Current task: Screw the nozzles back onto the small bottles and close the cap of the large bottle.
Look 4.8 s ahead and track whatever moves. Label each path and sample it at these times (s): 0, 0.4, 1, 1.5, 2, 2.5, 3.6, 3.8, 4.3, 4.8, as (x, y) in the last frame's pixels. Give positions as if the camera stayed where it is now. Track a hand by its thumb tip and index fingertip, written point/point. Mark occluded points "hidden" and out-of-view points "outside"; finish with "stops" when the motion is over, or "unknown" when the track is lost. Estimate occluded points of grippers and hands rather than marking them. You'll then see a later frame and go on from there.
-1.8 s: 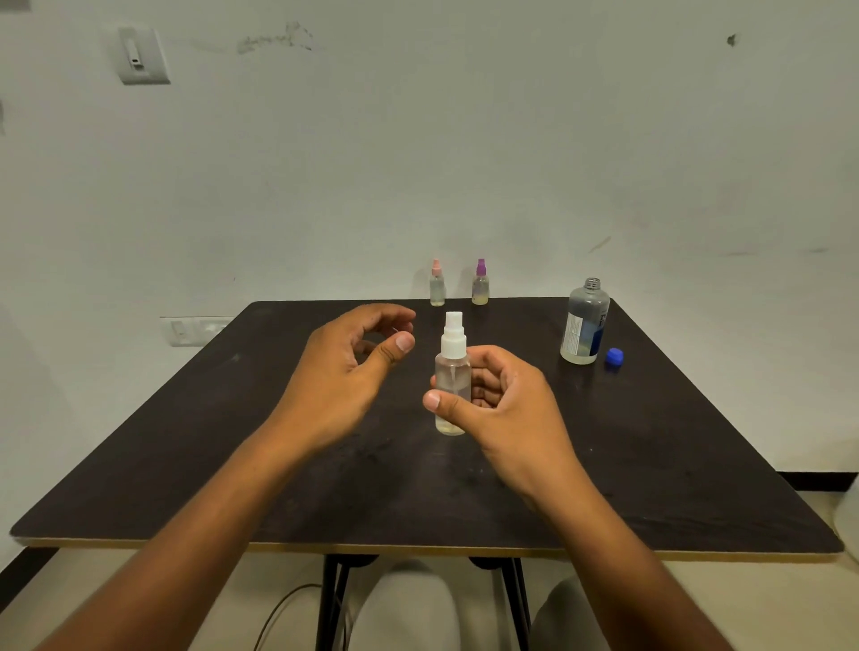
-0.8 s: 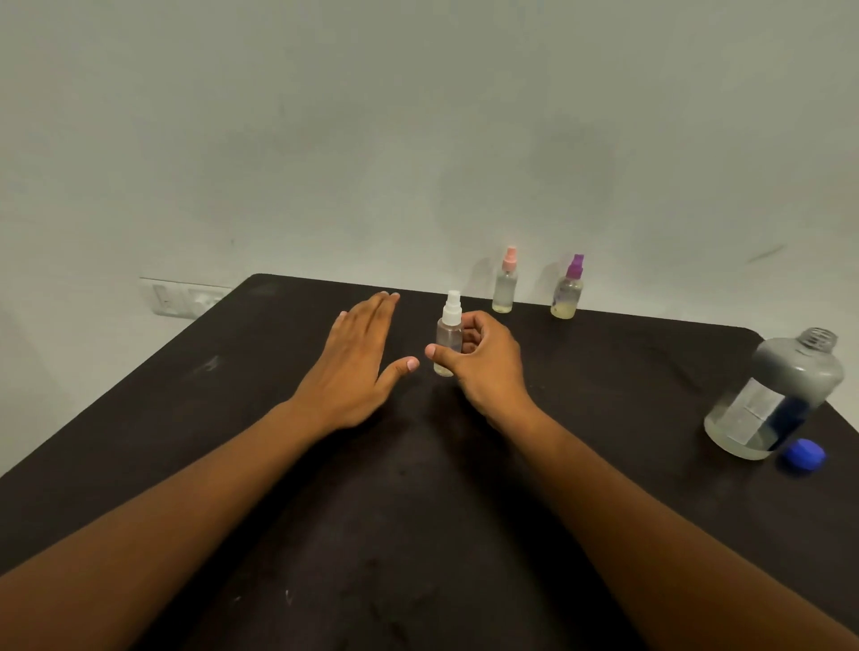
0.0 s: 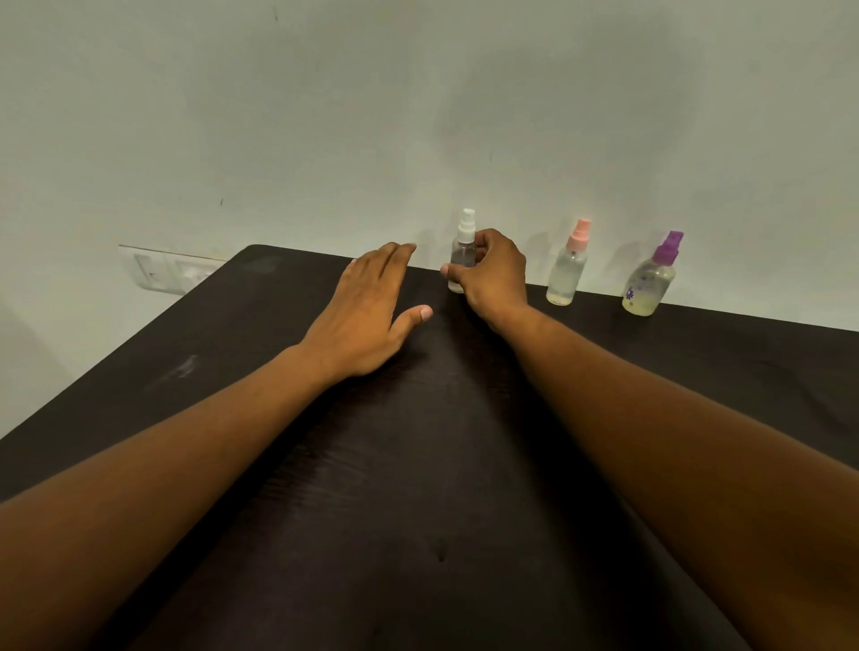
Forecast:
left hand: (428, 304)/(408, 241) (422, 308)/(400, 241) (534, 381)/(494, 265) outside outside outside outside outside outside unknown
right hand: (443, 267)/(467, 244) (444, 278)/(477, 251) (572, 379)/(632, 312) outside outside outside unknown

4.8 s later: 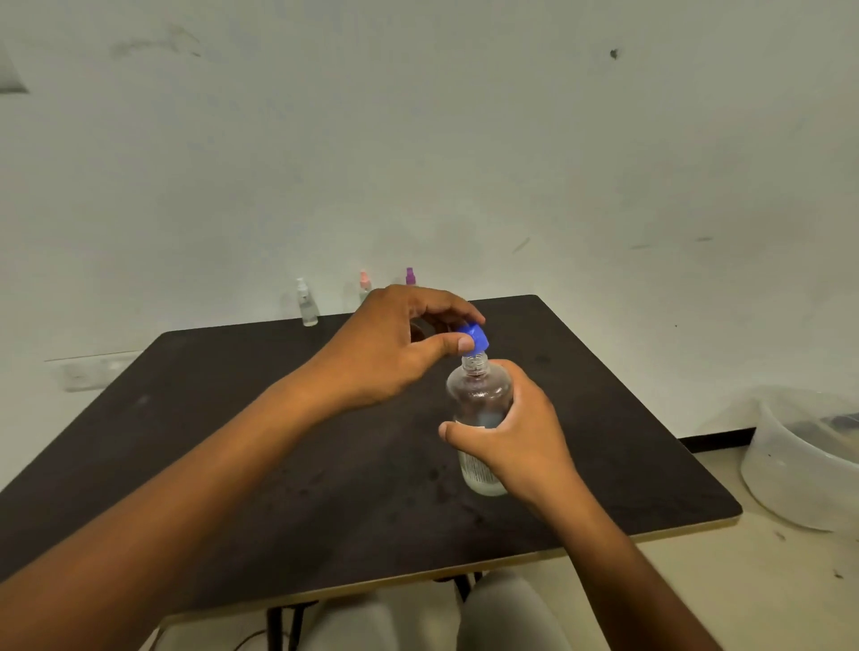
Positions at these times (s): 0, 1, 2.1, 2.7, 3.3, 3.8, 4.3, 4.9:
large clear labelled bottle: (482, 424) (447, 421) (453, 408) (456, 409) (458, 405) (464, 387) (473, 353) (466, 291)
blue bottle cap: (472, 338) (442, 337) (451, 312) (451, 313) (451, 311) (461, 296) (474, 296) (471, 255)
left hand: (465, 342)/(479, 325) (444, 333)/(457, 317) (456, 314)/(453, 299) (445, 311)/(451, 292) (440, 311)/(442, 296) (423, 278)/(433, 240) (410, 339)/(388, 293) (418, 323)/(399, 283)
right hand: (441, 427)/(464, 378) (403, 419)/(430, 367) (403, 403)/(430, 342) (404, 402)/(430, 340) (408, 403)/(432, 340) (415, 382)/(445, 324) (442, 351)/(462, 313) (447, 288)/(471, 267)

